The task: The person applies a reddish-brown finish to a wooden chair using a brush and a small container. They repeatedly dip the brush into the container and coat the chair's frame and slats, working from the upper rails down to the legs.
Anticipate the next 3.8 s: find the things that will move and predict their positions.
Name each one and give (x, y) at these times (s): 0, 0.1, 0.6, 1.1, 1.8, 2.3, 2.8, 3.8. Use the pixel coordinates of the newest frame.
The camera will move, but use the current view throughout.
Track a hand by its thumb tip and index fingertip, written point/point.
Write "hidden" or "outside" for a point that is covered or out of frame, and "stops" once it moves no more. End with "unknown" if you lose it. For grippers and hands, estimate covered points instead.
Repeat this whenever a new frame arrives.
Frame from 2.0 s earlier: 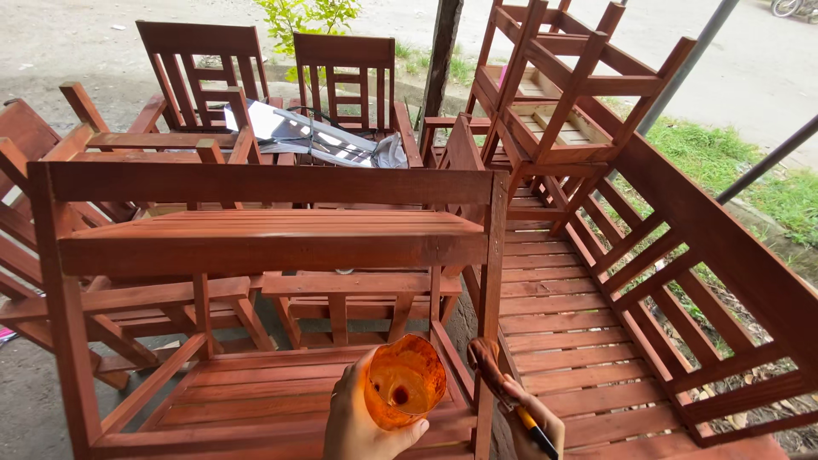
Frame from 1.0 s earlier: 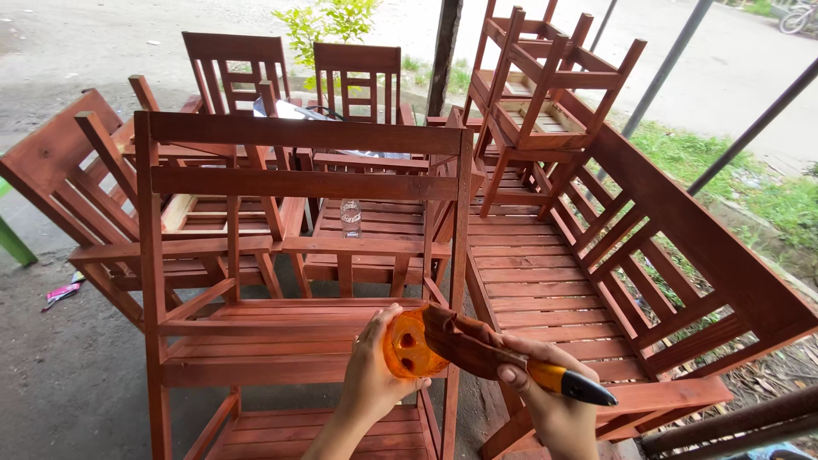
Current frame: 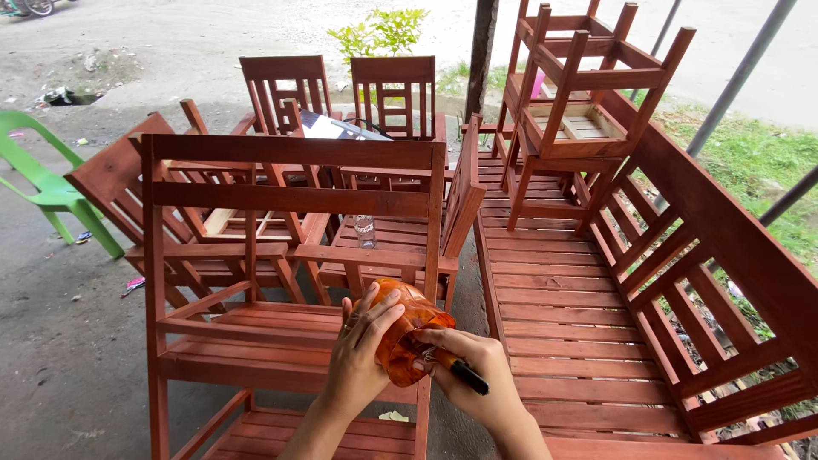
orange cut plastic bottle cup: (406, 330) (402, 322) (403, 297) (388, 293) (385, 276) (385, 285) (379, 311) (379, 363)
cloth-wrapped brush with yellow and black handle: (441, 356) (433, 352) (474, 258) (468, 214) (465, 219) (445, 220) (443, 345) (442, 382)
left hand: (415, 358)/(399, 308) (412, 356)/(394, 302) (416, 329)/(384, 276) (401, 323)/(371, 273) (402, 301)/(371, 256) (403, 311)/(367, 265) (399, 338)/(364, 294) (402, 390)/(359, 346)
right hand: (422, 366)/(420, 334) (413, 360)/(413, 330) (463, 265)/(467, 249) (463, 219)/(461, 208) (455, 224)/(454, 212) (444, 227)/(439, 216) (445, 347)/(437, 345) (432, 388)/(425, 374)

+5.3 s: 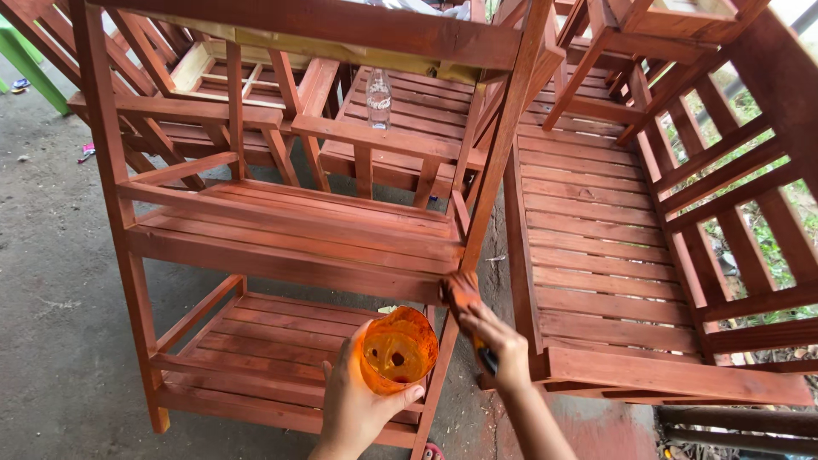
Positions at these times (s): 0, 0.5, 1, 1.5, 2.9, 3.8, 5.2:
orange cut plastic bottle cup: (397, 350) (402, 379) (395, 403) (408, 402) (398, 399) (407, 388) (374, 437)
cloth-wrapped brush with yellow and black handle: (469, 319) (444, 423) (464, 367) (464, 339) (520, 435) (464, 413) (433, 440)
left hand: (421, 388)/(372, 322) (422, 415)/(379, 352) (420, 433)/(373, 381) (433, 435)/(383, 380) (408, 418)/(383, 373) (414, 421)/(396, 366) outside/(346, 418)
right hand: (476, 336)/(465, 312) (445, 431)/(435, 416) (470, 375)/(457, 360) (477, 354)/(459, 344) (521, 452)/(522, 424) (451, 424)/(448, 401) (434, 451)/(426, 440)

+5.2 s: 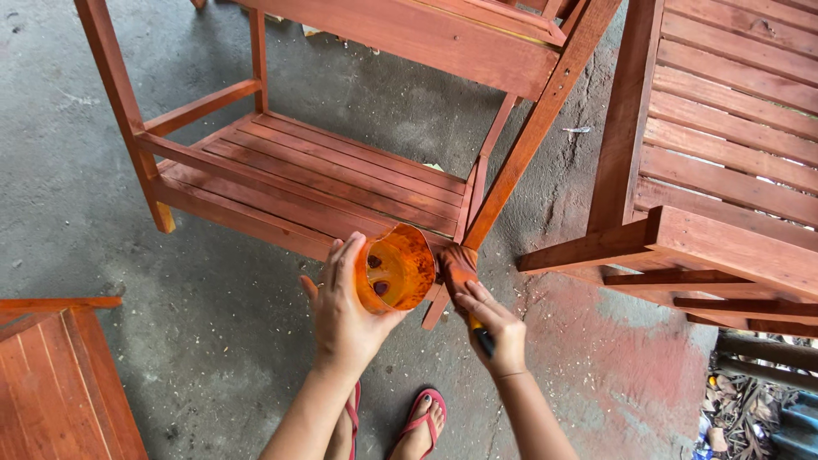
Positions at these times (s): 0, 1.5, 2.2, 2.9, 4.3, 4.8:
orange cut plastic bottle cup: (394, 268) (384, 297) (396, 315) (402, 301) (391, 313) (378, 310)
cloth-wrapped brush with yellow and black handle: (467, 298) (452, 334) (457, 332) (476, 288) (444, 339) (441, 328)
left hand: (411, 306)/(359, 235) (393, 341)/(355, 266) (406, 358)/(367, 287) (418, 341)/(369, 276) (408, 351)/(361, 288) (395, 345)/(348, 285)
right hand: (464, 309)/(458, 295) (450, 346)/(442, 328) (457, 341)/(446, 325) (485, 309)/(470, 290) (445, 345)/(431, 331) (445, 335)/(429, 321)

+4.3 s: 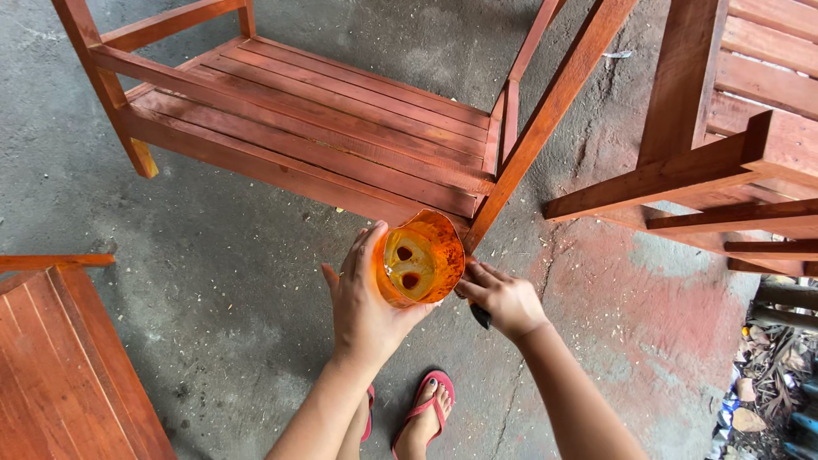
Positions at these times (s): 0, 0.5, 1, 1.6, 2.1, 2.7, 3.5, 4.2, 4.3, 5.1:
orange cut plastic bottle cup: (418, 259) (401, 257) (403, 248) (407, 246) (402, 253) (414, 264) (412, 260) (335, 265) (338, 272) (346, 273)
cloth-wrapped brush with yellow and black handle: (472, 291) (468, 279) (461, 299) (466, 296) (470, 290) (567, 262) (442, 334) (436, 277) (442, 272) (438, 267)
left hand: (438, 303)/(381, 229) (422, 297)/(364, 226) (423, 291)/(361, 218) (429, 291)/(366, 216) (427, 295)/(362, 222) (424, 298)/(381, 229) (407, 289)/(403, 238) (341, 298)/(314, 235) (341, 303)/(317, 238) (352, 309)/(327, 236)
right hand: (473, 298)/(457, 283) (473, 287)/(454, 272) (465, 303)/(448, 293) (468, 300)/(449, 287) (476, 295)/(453, 280) (561, 278)/(574, 246) (423, 328)/(416, 294) (430, 291)/(427, 273) (436, 285)/(436, 270) (435, 278)/(437, 272)

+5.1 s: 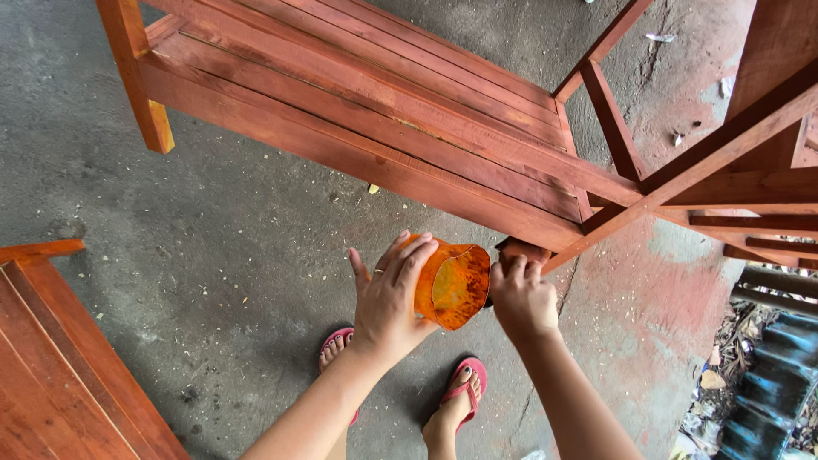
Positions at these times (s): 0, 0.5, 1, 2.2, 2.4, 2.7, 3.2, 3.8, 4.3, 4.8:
orange cut plastic bottle cup: (449, 284) (440, 283) (439, 286) (639, 310) (677, 323) (671, 327) (546, 287) (520, 299) (538, 295) (540, 295)
cloth-wrapped brush with yellow and black handle: (511, 266) (495, 284) (505, 259) (800, 378) (778, 374) (748, 377) (692, 312) (556, 282) (535, 313) (539, 307)
left hand: (449, 321)/(433, 244) (441, 317)/(420, 239) (445, 324)/(425, 245) (624, 331)/(637, 273) (659, 342)/(683, 298) (658, 342)/(683, 313) (555, 311)/(531, 267) (536, 323)/(499, 282) (558, 319)/(517, 280) (562, 318)/(519, 281)
right hand: (508, 278)/(509, 271) (496, 305)/(488, 281) (494, 277)/(492, 259) (785, 389)/(786, 355) (758, 383)/(764, 348) (735, 380)/(743, 349) (699, 322)/(691, 300) (564, 277)/(557, 271) (545, 303)/(538, 299) (550, 301)/(542, 297)

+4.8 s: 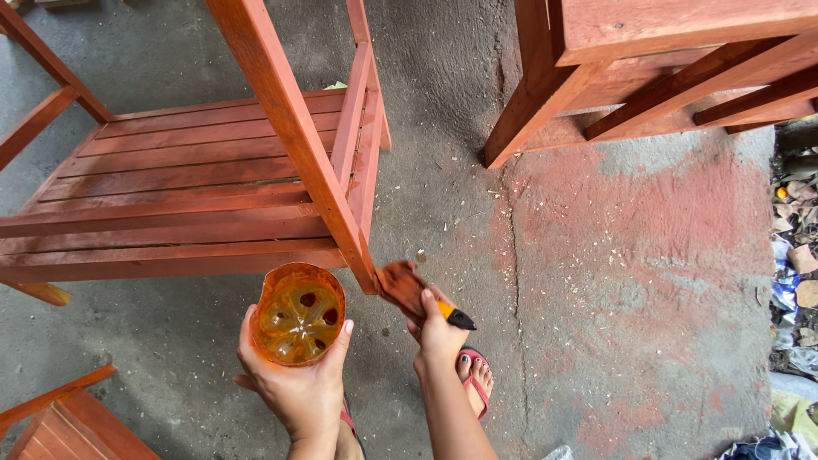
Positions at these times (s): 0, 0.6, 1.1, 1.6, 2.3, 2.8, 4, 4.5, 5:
orange cut plastic bottle cup: (298, 314) (287, 309) (265, 314) (256, 301) (249, 298) (266, 299) (298, 318) (314, 331) (316, 324)
cloth-wrapped brush with yellow and black handle: (422, 298) (421, 289) (410, 204) (400, 115) (404, 162) (394, 184) (395, 229) (394, 225) (389, 234)
left hand: (350, 325)/(253, 313) (342, 318)/(240, 309) (321, 320)/(212, 321) (320, 313)/(200, 305) (311, 307)/(191, 293) (330, 298)/(216, 314) (344, 308)/(267, 331) (358, 319)/(285, 345) (360, 310)/(288, 336)
right hand: (427, 288)/(430, 283) (423, 278)/(426, 274) (421, 207)/(424, 197) (400, 125)/(408, 110) (410, 158)/(419, 145) (403, 190)/(408, 178) (385, 217)/(392, 214) (382, 212)/(378, 225) (375, 222)/(373, 230)

